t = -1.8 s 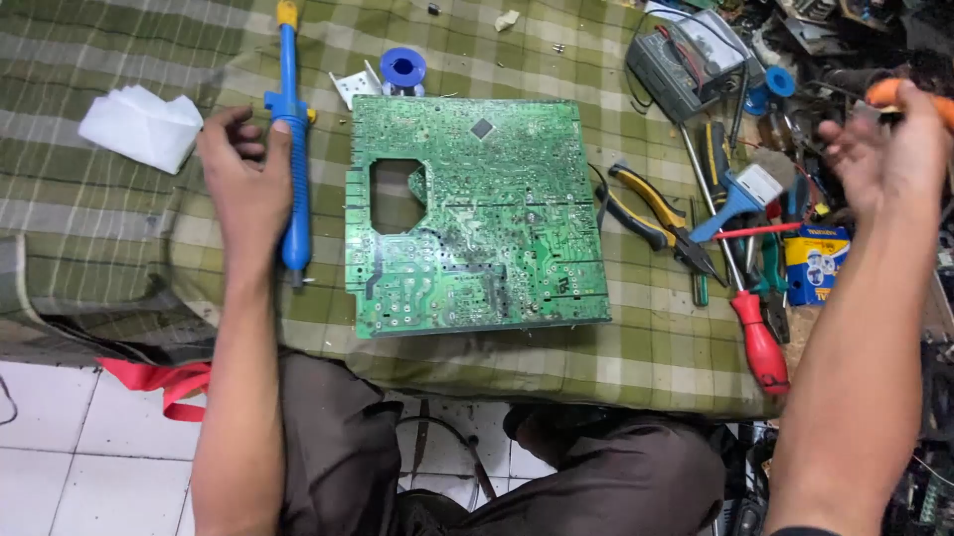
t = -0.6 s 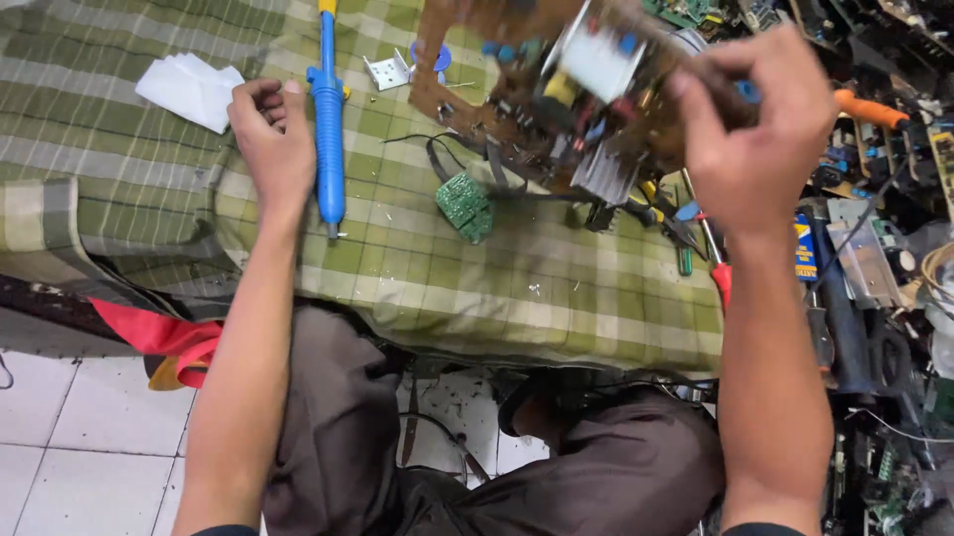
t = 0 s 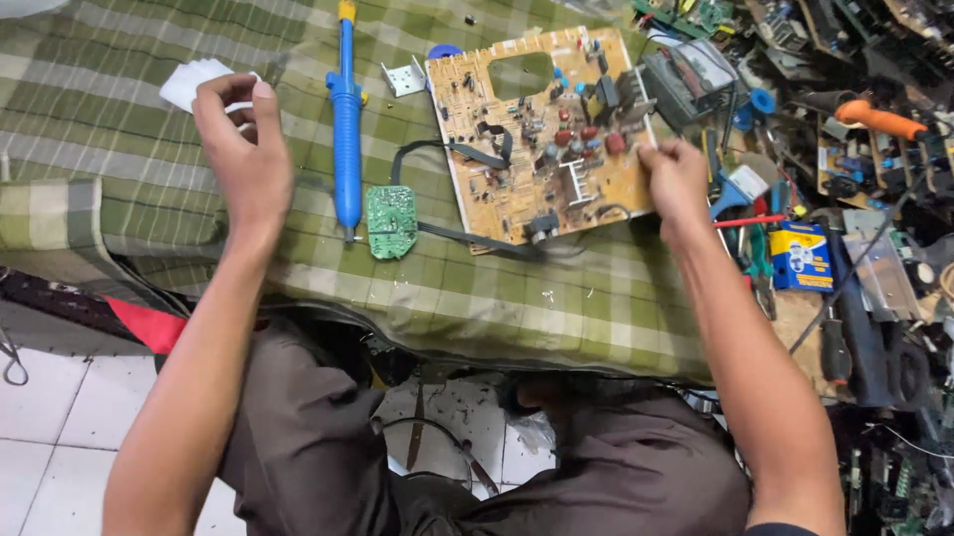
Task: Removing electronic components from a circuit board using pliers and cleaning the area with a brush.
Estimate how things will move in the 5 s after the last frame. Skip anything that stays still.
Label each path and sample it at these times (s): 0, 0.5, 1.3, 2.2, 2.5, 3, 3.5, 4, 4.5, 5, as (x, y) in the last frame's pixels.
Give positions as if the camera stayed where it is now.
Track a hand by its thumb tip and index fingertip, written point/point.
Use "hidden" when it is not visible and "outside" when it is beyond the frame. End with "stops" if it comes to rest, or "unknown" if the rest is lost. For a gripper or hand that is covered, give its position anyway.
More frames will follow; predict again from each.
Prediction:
large tan and green circuit board: (543, 137) (512, 155) stops
small green circuit board: (392, 220) (348, 214) stops
yellow and black pliers: (669, 217) (665, 212) (676, 167) (610, 197) (611, 203) (585, 221) (601, 256) (597, 219) (609, 221) (607, 221)
silver aluminium heatsink: (578, 183) (531, 204) stops
left hand: (257, 89)/(250, 81) (522, 246)/(501, 199) (515, 255)/(521, 195) (510, 248)/(507, 204) (509, 250)/(504, 206) (482, 237)/(510, 213) (476, 253)/(507, 227) (497, 175)/(504, 134) (487, 176)/(499, 151) (484, 177)/(494, 150)
right hand: (642, 149)/(642, 156) (640, 184)/(655, 177) (719, 117)/(684, 141) (616, 186)/(596, 179) (614, 194)/(588, 182) (546, 191)/(551, 165) (557, 218)/(578, 215) (558, 192)/(577, 170) (585, 188)/(603, 169) (586, 205)/(601, 163)

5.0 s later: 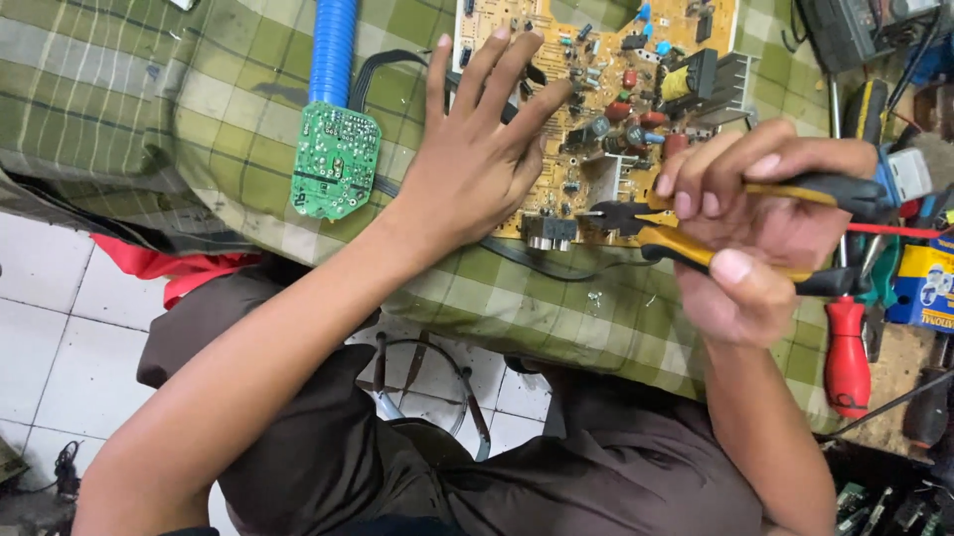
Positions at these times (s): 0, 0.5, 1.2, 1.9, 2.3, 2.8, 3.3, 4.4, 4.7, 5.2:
large tan and green circuit board: (593, 104) (606, 122) (621, 128) (616, 144) (621, 153) stops
yellow and black pliers: (715, 231) (683, 247) (630, 260) (728, 196) (690, 178) (662, 159) (743, 211) (692, 221) (718, 242) (749, 267)
silver aluminium heatsink: (607, 180) (607, 180) (607, 180) (601, 209) (591, 212) (591, 206) (621, 196) (576, 199) (599, 203) (611, 225)
left hand: (542, 133)/(567, 92) (547, 162)/(588, 95) (559, 165)/(605, 101) (566, 162)/(601, 111) (568, 165)/(603, 110) (565, 166)/(594, 115) (584, 153)/(612, 115) (578, 157)/(599, 111) (585, 164)/(597, 116) (585, 170)/(602, 121)
right hand: (718, 249)/(777, 182) (701, 234)/(804, 147) (643, 333)/(640, 342) (813, 234)/(781, 220) (744, 195)/(687, 133) (660, 119)/(641, 78) (760, 222)/(749, 201) (763, 251)/(753, 213) (795, 276)/(796, 246) (839, 313)/(835, 276)

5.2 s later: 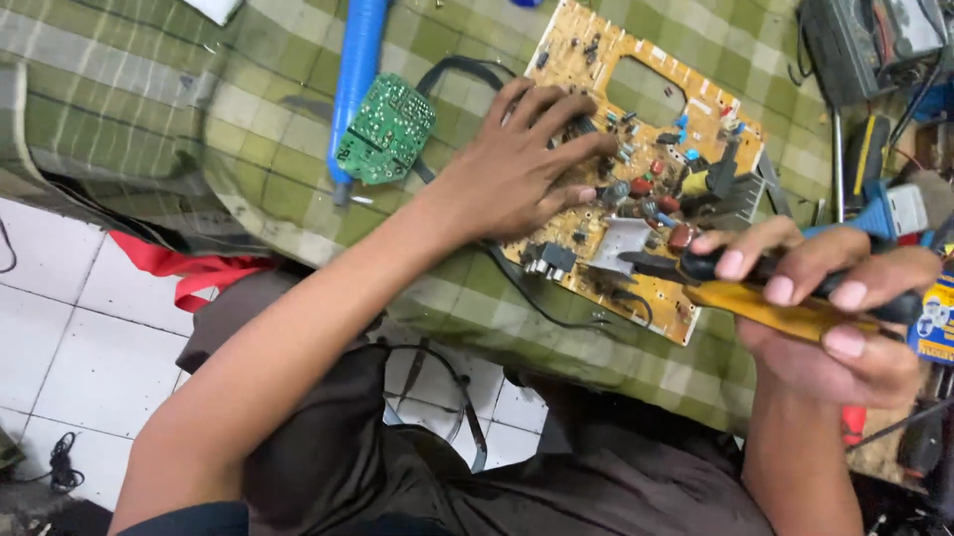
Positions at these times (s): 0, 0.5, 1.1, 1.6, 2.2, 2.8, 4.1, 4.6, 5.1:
yellow and black pliers: (753, 293) (698, 230) (587, 163) (874, 278) (901, 235) (896, 250) (867, 256) (851, 259) (824, 221)
silver aluminium heatsink: (622, 247) (596, 248) (672, 251) (719, 252) (758, 240) (744, 259) (719, 267) (693, 281) (688, 244)
left hand: (597, 191)/(615, 144) (597, 192)/(612, 147) (573, 188)/(609, 125) (608, 196)/(618, 147) (606, 202)/(640, 136) (599, 195)/(609, 158) (668, 274)/(687, 199) (670, 260)/(677, 224) (690, 301)/(689, 220)
right hand: (839, 342)/(835, 307) (731, 207)/(701, 164) (563, 178)/(521, 124) (859, 335)/outside outside outside outside outside outside/(943, 162)

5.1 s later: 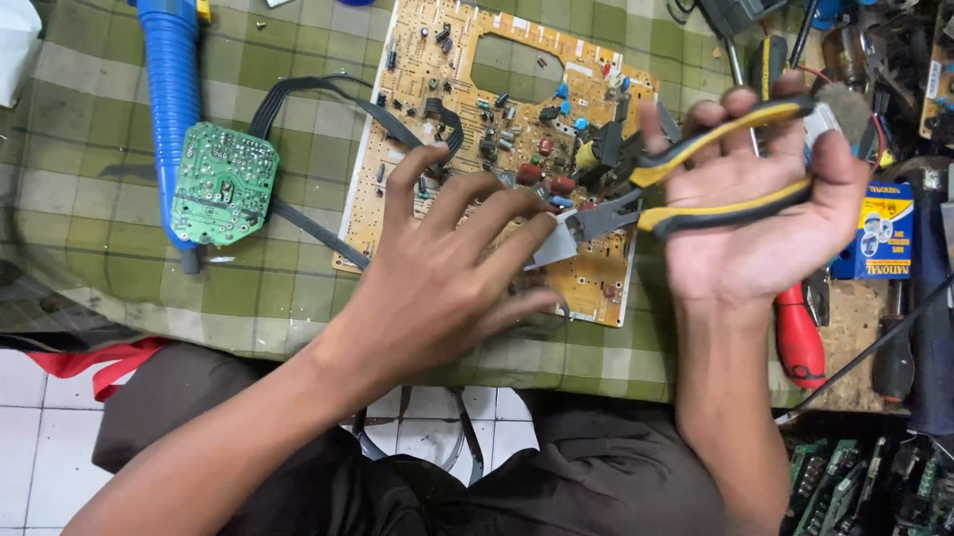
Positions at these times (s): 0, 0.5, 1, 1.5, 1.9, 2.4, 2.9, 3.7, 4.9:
yellow and black pliers: (693, 182) (722, 193) (724, 213) (728, 230) (707, 219) (781, 213) (730, 230) stops
silver aluminium heatsink: (553, 240) (565, 248) (560, 259) (551, 275) (543, 261) (548, 268) (575, 275) (593, 285) (556, 277)
blue-handled brush: (824, 131) (824, 131) (824, 131) (824, 131) (824, 131) (824, 131) (810, 147) (798, 157) (695, 229)
left hand: (569, 301)/(543, 215) (561, 282)/(533, 226) (575, 286)/(566, 228) (569, 287)/(559, 236) (564, 273)/(540, 230) (528, 275)/(567, 198) (554, 294)/(558, 220) (570, 303)/(571, 261) (550, 288)/(550, 235)
right hand: (826, 138)/(789, 94) (873, 157)/(850, 77) (892, 186)/(884, 82) (889, 224)/(932, 87) (886, 193)/(916, 18) (802, 111)/(803, 55) (777, 153)/(817, 121) (813, 122)/(856, 99) (622, 257)/(646, 228)

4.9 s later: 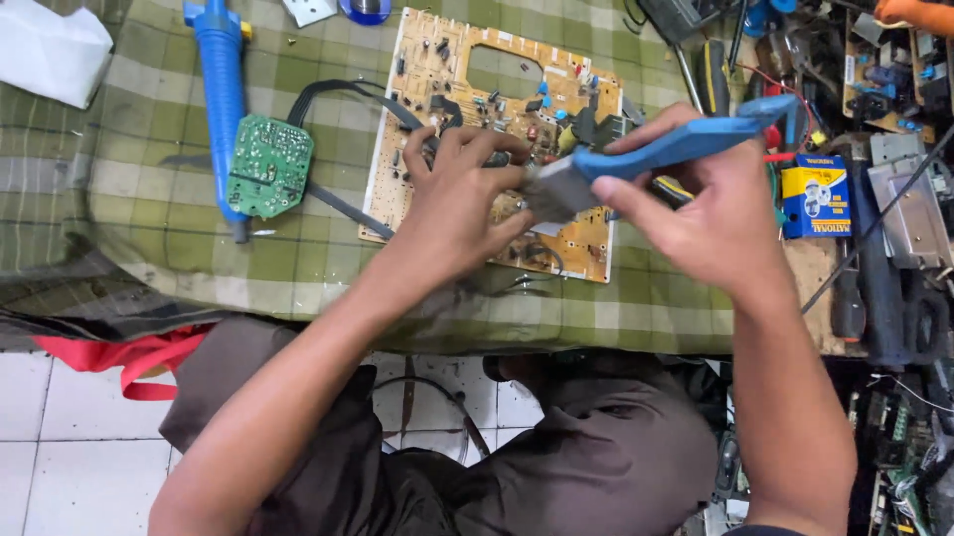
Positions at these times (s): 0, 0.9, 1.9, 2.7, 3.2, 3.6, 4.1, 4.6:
silver aluminium heatsink: (549, 219) (550, 216) (491, 205) (490, 216) (490, 208) stops
blue-handled brush: (648, 155) (651, 148) (655, 135) (558, 190) (561, 211) (589, 191) (574, 200) (579, 193)
left hand: (544, 229)/(541, 186) (536, 229)/(539, 194) (507, 235)/(489, 156) (493, 241)/(475, 181) (497, 243)/(476, 178) (497, 236)/(479, 175) (494, 239)/(480, 173) (498, 240)/(478, 159)
right hand: (597, 180)/(613, 156) (604, 163)/(626, 143) (625, 141)/(653, 114) (534, 205)/(531, 191) (537, 232)/(534, 214) (560, 208)/(564, 199) (542, 217)/(548, 201) (541, 209)/(546, 191)

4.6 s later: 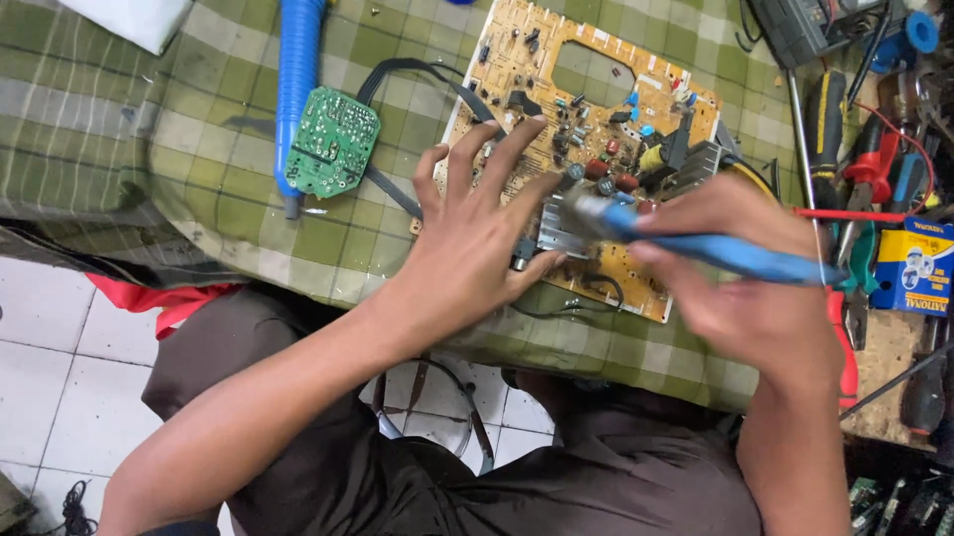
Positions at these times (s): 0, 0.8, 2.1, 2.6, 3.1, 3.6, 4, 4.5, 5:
silver aluminium heatsink: (563, 229) (566, 229) (566, 229) (563, 220) (542, 207) (531, 199) (532, 200) (540, 194) (551, 190)
blue-handled brush: (686, 243) (692, 240) (780, 229) (752, 247) (713, 230) (670, 207) (662, 208) (664, 209) (673, 202)
left hand: (564, 265)/(558, 173) (566, 261)/(555, 185) (561, 258)/(553, 199) (559, 206)/(551, 148) (543, 238)/(538, 174) (550, 221)/(534, 116) (537, 208)/(524, 71) (539, 200)/(539, 81) (547, 207)/(538, 82)
right hand: (629, 248)/(641, 229) (641, 239)/(652, 229) (738, 212)/(777, 210) (719, 236)/(751, 226) (678, 226)/(709, 212) (629, 201)/(661, 189) (632, 203)/(667, 192) (630, 200)/(660, 198) (640, 186)/(668, 179)

